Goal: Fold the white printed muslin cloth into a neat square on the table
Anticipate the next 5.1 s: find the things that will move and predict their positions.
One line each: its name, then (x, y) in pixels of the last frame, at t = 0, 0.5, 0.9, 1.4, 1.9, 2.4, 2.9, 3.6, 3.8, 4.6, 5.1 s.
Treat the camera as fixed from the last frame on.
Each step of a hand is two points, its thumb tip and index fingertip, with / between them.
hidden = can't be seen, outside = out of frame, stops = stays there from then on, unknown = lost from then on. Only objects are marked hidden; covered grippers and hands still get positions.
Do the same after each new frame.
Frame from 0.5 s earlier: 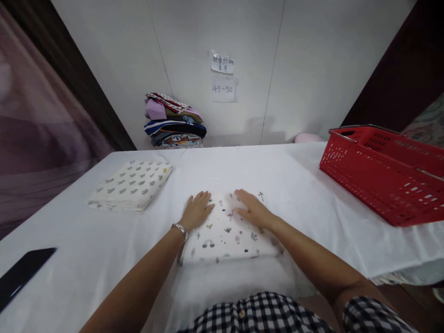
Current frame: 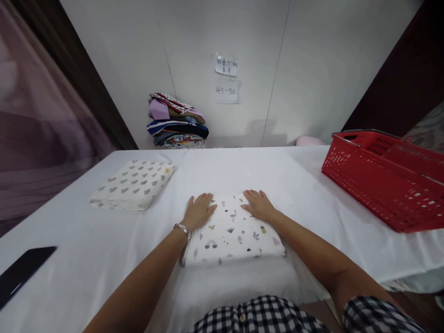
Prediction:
white muslin cloth with flamingo and pineapple print: (232, 226) (233, 227) (233, 228) (233, 230) (231, 157) (231, 201) stops
left hand: (215, 206)/(215, 197) (216, 196)/(216, 200) (217, 196)/(217, 200) (222, 204)/(226, 196) (203, 166)/(206, 157) (211, 231)/(220, 225) (225, 226)/(226, 223) (229, 224)/(229, 222) (230, 223)/(230, 223) (229, 224)/(230, 224) (230, 227)/(231, 225)
right hand: (244, 205)/(243, 193) (247, 203)/(243, 197) (248, 204)/(246, 198) (246, 208)/(239, 198) (262, 158)/(250, 142) (262, 217)/(254, 218) (253, 220)/(247, 220) (251, 220)/(247, 221) (251, 219)/(247, 221) (251, 220)/(246, 220) (253, 222)/(248, 221)

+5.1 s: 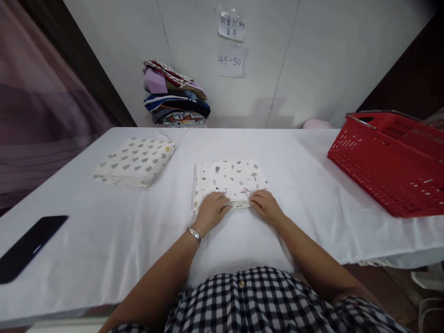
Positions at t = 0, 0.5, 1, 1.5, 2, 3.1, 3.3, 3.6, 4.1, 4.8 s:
left hand: (230, 205)/(230, 203) (230, 205)/(230, 202) (229, 206)/(231, 202) (229, 204)/(229, 204) (230, 209)/(232, 204) (189, 207)/(191, 206) (191, 210)/(198, 202) (192, 211)/(202, 204) (198, 208)/(202, 207) (195, 208)/(199, 209)
right hand: (252, 201)/(248, 201) (252, 203)/(247, 200) (252, 202)/(247, 200) (254, 201)/(249, 202) (253, 205)/(248, 201) (250, 210)/(241, 204) stops

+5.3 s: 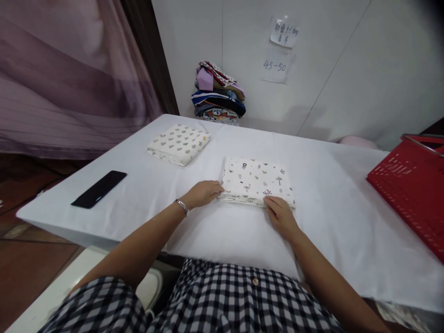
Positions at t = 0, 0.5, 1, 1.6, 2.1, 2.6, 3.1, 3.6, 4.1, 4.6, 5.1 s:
left hand: (219, 193)/(224, 193) (219, 194)/(223, 195) (219, 196)/(222, 195) (221, 195)/(219, 196) (220, 199)/(221, 198) (219, 196)/(219, 197) (218, 199)/(218, 199) (243, 204)/(245, 191) (239, 205)/(244, 192) stops
right hand: (269, 208)/(263, 199) (269, 208)/(263, 200) (269, 208)/(263, 199) (270, 207)/(263, 200) (269, 208)/(263, 200) (269, 208)/(263, 200) (269, 208)/(262, 200) (269, 207)/(262, 199) (300, 211)/(296, 205) (295, 200)/(297, 212) (292, 202)/(296, 209)

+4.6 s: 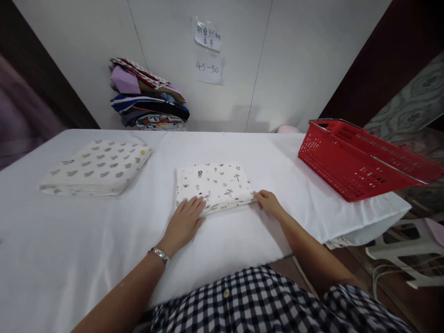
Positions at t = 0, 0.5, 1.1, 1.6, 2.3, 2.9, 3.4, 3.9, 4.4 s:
left hand: (204, 217)/(206, 203) (202, 218)/(207, 204) (204, 222)/(206, 205) (184, 180)/(185, 181) (182, 168)/(178, 171) (179, 166)/(177, 172) (182, 163)/(176, 171) (178, 166)/(177, 172) (180, 172)/(174, 181)
right hand: (255, 192)/(259, 202) (253, 195)/(258, 200) (232, 193)/(231, 182) stops

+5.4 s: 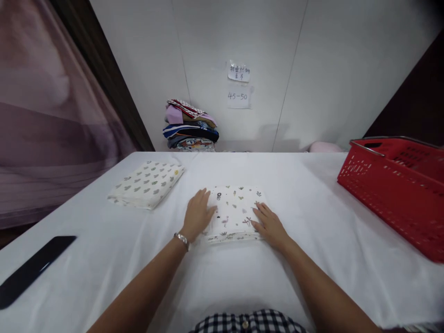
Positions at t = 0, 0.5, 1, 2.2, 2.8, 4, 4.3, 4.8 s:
left hand: (213, 207)/(209, 195) (219, 217)/(215, 204) unknown
right hand: (253, 222)/(252, 210) (251, 221)/(250, 210) (238, 202)/(240, 191) (276, 222)/(275, 215) (268, 218)/(270, 212) (264, 238)/(258, 225) (267, 240)/(261, 224) (270, 214)/(276, 206)

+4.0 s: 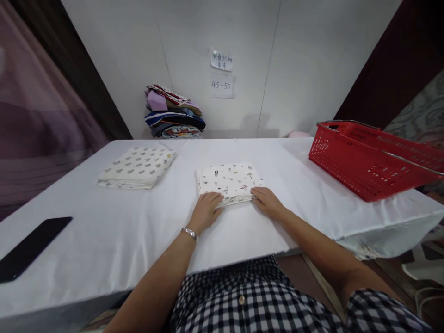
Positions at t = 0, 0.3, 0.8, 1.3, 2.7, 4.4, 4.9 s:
white muslin cloth with flamingo and pineapple print: (230, 182) (230, 183) (232, 183) (239, 185) (239, 181) (238, 185) (237, 182)
left hand: (222, 207)/(225, 198) (220, 206)/(223, 196) (204, 194)/(198, 187) (220, 202)/(220, 195) (203, 186)/(208, 176) (210, 186)/(210, 178) (210, 185)/(209, 178)
right hand: (255, 199)/(249, 191) (257, 200)/(251, 190) (258, 183)/(262, 178) (263, 172)/(263, 164) (232, 217)/(222, 210) (254, 169)/(258, 166) (255, 166)/(261, 163)

